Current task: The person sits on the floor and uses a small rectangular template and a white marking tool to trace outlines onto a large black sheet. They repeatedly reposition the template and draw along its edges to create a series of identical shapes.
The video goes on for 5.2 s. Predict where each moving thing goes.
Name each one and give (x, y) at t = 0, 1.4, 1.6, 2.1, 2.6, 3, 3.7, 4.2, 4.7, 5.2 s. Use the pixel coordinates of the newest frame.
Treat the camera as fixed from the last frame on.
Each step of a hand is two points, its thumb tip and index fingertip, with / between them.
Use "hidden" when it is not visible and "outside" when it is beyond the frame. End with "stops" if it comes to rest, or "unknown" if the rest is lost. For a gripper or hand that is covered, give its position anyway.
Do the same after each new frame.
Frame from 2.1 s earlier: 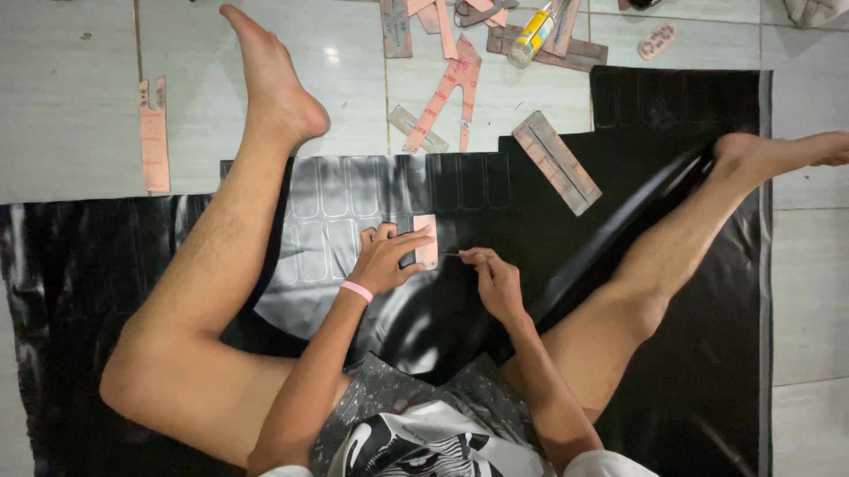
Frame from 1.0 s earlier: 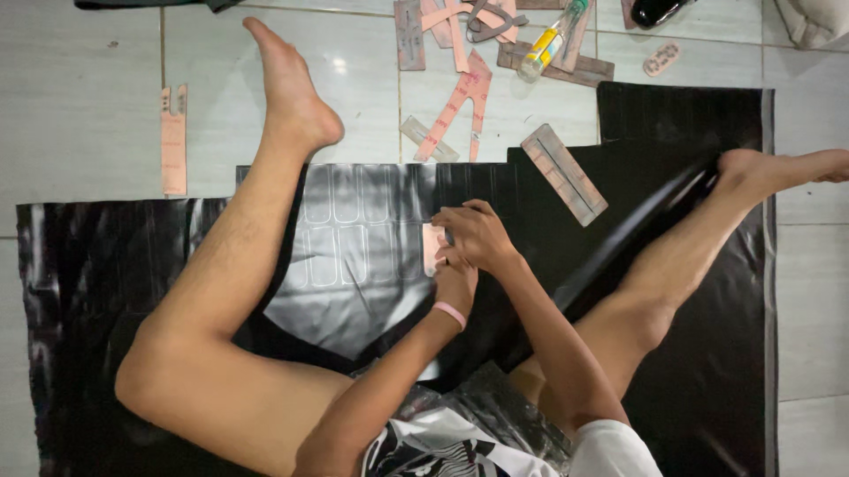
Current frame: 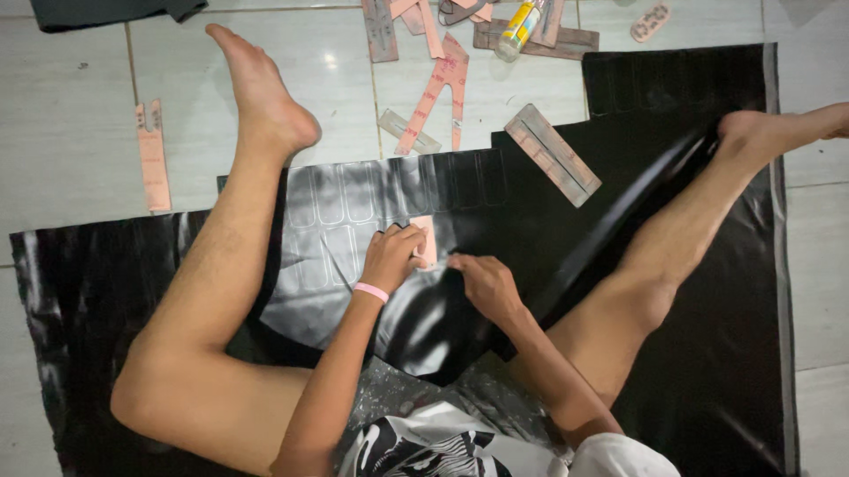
small pink rectangular template: (423, 242) (456, 239) (452, 238) (451, 238) (447, 239) (450, 236) (449, 235) (455, 236) (458, 234) (477, 235)
thin marking tool: (447, 265) hidden hidden hidden hidden hidden (472, 207) (459, 269) (476, 258) hidden
left hand: (425, 265)/(418, 254) (435, 247)/(438, 229) (428, 251)/(440, 240) (429, 251)/(444, 242) (457, 256)/(455, 233) (449, 263)/(456, 237) (468, 247)/(461, 241) (454, 261)/(451, 248) (455, 268)/(451, 248) (476, 268)/(483, 233)
right hand: (461, 270)/(449, 263) (461, 269)/(469, 234) (459, 268)/(467, 234) (459, 269)/(466, 233) (497, 223)/(501, 210) (454, 265)/(448, 262) (487, 214)/(476, 207) (482, 279)/(467, 271) (491, 265)/(478, 256) (510, 245)/(512, 238)

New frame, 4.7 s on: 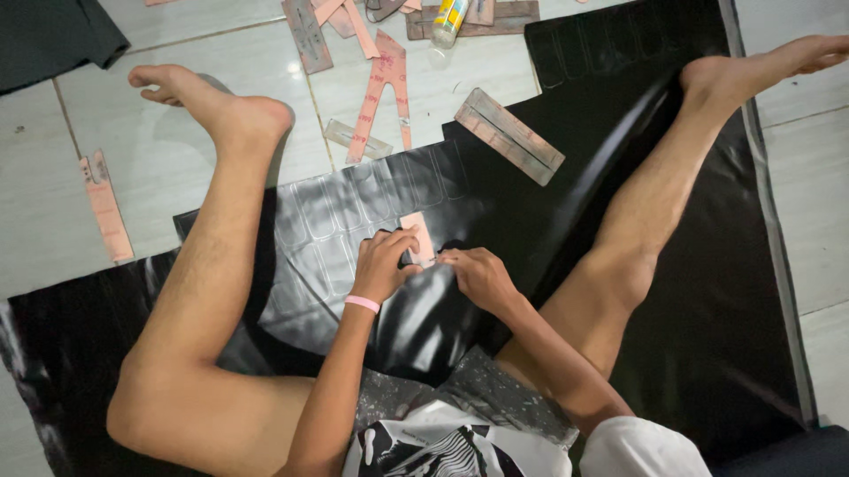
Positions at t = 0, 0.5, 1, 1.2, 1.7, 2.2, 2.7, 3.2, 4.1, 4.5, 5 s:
small pink rectangular template: (418, 238) (437, 236) (442, 233) (442, 233) (443, 231) (444, 229) (442, 233) (446, 229) (452, 229) (476, 223) (476, 221)
thin marking tool: (439, 260) hidden hidden hidden hidden hidden hidden (462, 265) (463, 247) hidden hidden
left hand: (421, 272)/(413, 253) (441, 270)/(443, 234) (426, 256)/(431, 233) (427, 255)/(431, 233) (440, 255)/(431, 233) (450, 253)/(450, 232) (446, 253)/(452, 230) (448, 252)/(443, 242) (455, 263)/(455, 225) (479, 255)/(482, 219) (481, 253)/(483, 217)
right hand: (456, 264)/(441, 257) (472, 241)/(473, 234) (452, 264)/(454, 224) (453, 264)/(454, 224) (453, 262)/(457, 224) (449, 257)/(444, 254) (455, 212)/(448, 208) (480, 268)/(466, 259) (482, 252)/(468, 247) (493, 234)/(494, 213) (493, 237)/(497, 213)

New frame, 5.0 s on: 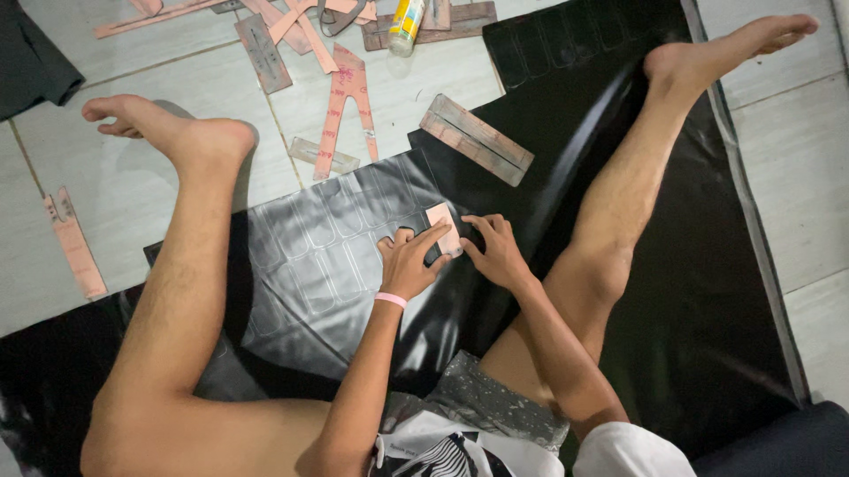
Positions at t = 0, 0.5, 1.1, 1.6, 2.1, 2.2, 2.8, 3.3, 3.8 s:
small pink rectangular template: (443, 231) (443, 226) (443, 231) (446, 229) (449, 229) (450, 231) (451, 234) (399, 207) (370, 197)
left hand: (451, 261)/(450, 226) (465, 247)/(461, 236) (464, 250)/(462, 232) (449, 251)/(444, 245) (455, 253)/(447, 244) (457, 258)/(448, 242) (460, 270)/(451, 251) (410, 241)/(408, 227) (518, 216)/(511, 200)
right hand: (464, 244)/(466, 219) (454, 241)/(445, 238) (447, 230)/(436, 208) (479, 244)/(464, 231) (495, 253)/(480, 250) (495, 249)/(481, 247) (493, 247)/(485, 247) (603, 283)/(596, 275) (568, 423)/(580, 411)

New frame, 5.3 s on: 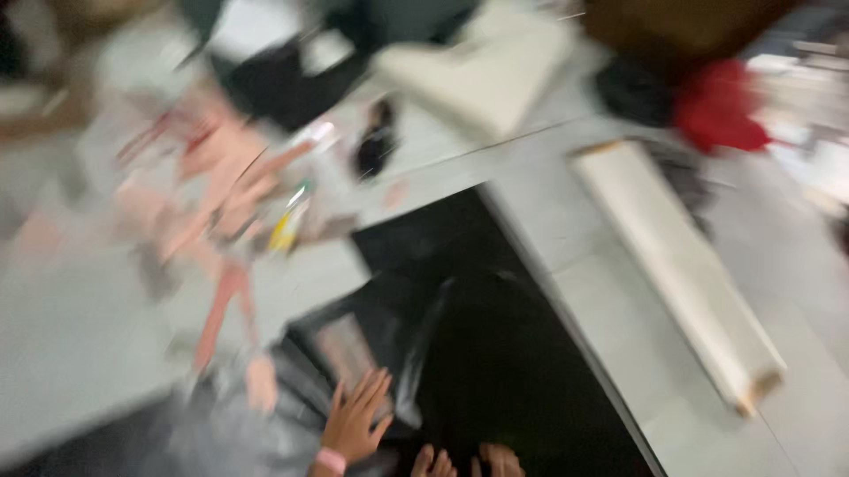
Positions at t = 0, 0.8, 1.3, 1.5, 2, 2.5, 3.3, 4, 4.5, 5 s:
long gray-pink slotted template: (349, 355) (336, 389) (326, 384) (327, 383) (325, 381) (326, 382) (327, 381) (327, 381) (327, 381) (339, 378)
left hand: (389, 417)/(386, 379) (286, 432)/(263, 414) (326, 440)/(288, 385) (324, 448)/(290, 387) (321, 433)/(299, 387) (324, 432)/(302, 387) (325, 431)/(304, 386) (305, 414)/(303, 388) (326, 430)/(302, 385) (385, 407)/(369, 393)
right hand: (432, 440)/(439, 413) (356, 442)/(347, 385) (351, 437)/(346, 381) (349, 436)/(344, 382) (348, 433)/(344, 379) (349, 433)/(344, 379) (350, 434)/(346, 379) (348, 431)/(346, 378) (352, 429)/(348, 379) (342, 424)/(330, 430)

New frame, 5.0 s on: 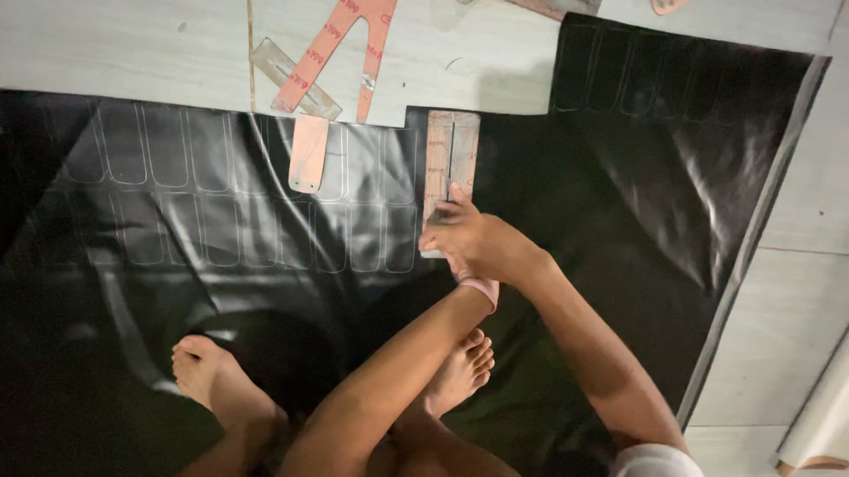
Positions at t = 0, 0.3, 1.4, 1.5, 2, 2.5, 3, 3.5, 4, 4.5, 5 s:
long gray-pink slotted template: (450, 183) (452, 183) (454, 183) (453, 185) (451, 183) (452, 184) (449, 183) (486, 189) (541, 193) (514, 190) (513, 187)
left hand: (480, 249)/(472, 223) (472, 242)/(466, 213) (432, 239)/(459, 174) (430, 238)/(459, 174) (430, 240)/(458, 175) (433, 243)/(444, 155) (427, 236)/(465, 191) (474, 169)/(472, 161) (478, 226)/(473, 181) (486, 241)/(497, 167) (484, 245)/(496, 169)
right hand: (450, 255)/(433, 251) (445, 255)/(429, 250) (484, 290)/(465, 278) (459, 283)/(444, 276) (472, 285)/(451, 274) (501, 191)/(488, 178) (501, 244)/(493, 236) (564, 263)/(565, 254) (518, 266)/(557, 217) (506, 265)/(533, 214) (504, 266)/(530, 216)

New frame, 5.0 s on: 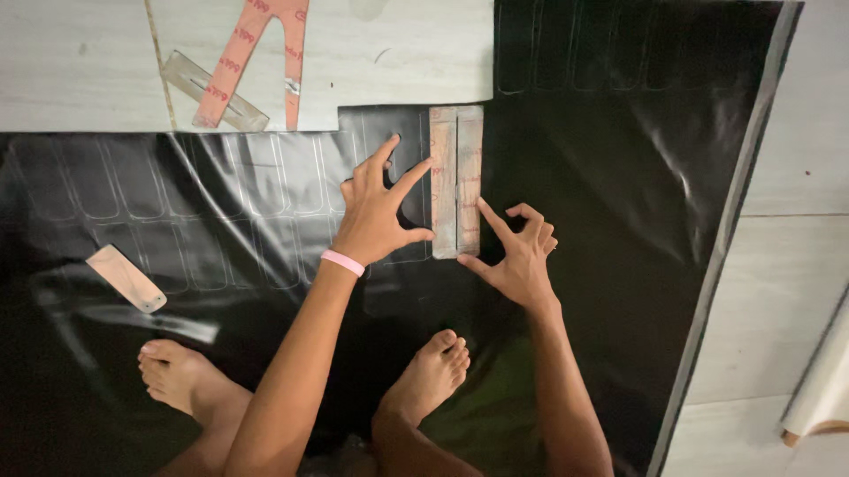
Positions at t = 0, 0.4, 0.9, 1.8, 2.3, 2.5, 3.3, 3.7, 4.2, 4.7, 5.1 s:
thin marking tool: hidden hidden hidden hidden hidden hidden (443, 263) (474, 255) (512, 245) (557, 233) (552, 239)
long gray-pink slotted template: (456, 182) (454, 181) (453, 181) (455, 180) (455, 180) (454, 177) (456, 179) (456, 179) (459, 180) (513, 175) (516, 174)
left hand: (431, 246)/(431, 165) (432, 246)/(432, 163) (433, 253)/(427, 166) (441, 244)/(454, 209) (433, 241)/(464, 199) (468, 222)/(472, 193) (439, 245)/(457, 195) (441, 249)/(439, 167) (445, 251)/(445, 171) (496, 246)/(517, 176) (499, 247)/(520, 179)
right hand: (459, 264)/(480, 209) (458, 263)/(481, 208) (459, 262)/(481, 207) (451, 257)/(435, 254) (466, 139)/(442, 126) (476, 121)/(460, 110) (472, 287)/(458, 276) (518, 219)/(501, 202) (500, 273)/(486, 263) (599, 245)/(579, 237) (583, 245)/(563, 237)

